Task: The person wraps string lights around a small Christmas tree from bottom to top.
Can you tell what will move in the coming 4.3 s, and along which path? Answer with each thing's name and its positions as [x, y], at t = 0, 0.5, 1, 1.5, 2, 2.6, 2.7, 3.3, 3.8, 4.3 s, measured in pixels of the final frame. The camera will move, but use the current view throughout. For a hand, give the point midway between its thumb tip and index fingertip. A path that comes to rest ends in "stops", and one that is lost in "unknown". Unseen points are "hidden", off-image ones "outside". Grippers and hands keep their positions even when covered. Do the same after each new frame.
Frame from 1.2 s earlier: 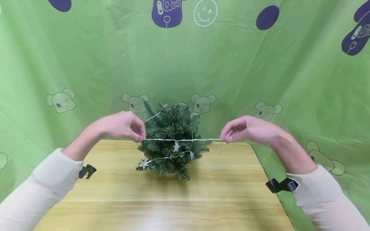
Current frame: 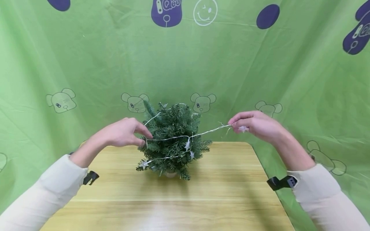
white star string lights: [188, 141] [187, 141] [187, 145] [188, 148] [182, 152] [167, 156] [166, 158] [176, 162] [184, 155] [184, 150]
left hand: [157, 140] [160, 135] [207, 127] [216, 138] [208, 138] [189, 148] [184, 150] [182, 160] [201, 142] [212, 132]
right hand: [238, 125] [233, 120] [234, 121] [235, 123] [234, 135] [228, 139] [226, 141] [225, 136] [229, 126] [228, 118]

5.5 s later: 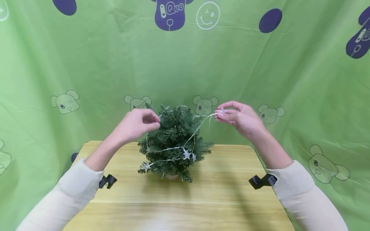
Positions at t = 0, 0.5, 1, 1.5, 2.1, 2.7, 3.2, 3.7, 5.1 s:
left hand: [170, 124] [173, 138] stops
right hand: [227, 112] [226, 112] [222, 109] [215, 103] [195, 102] [187, 109] [185, 109] [184, 113] [186, 111]

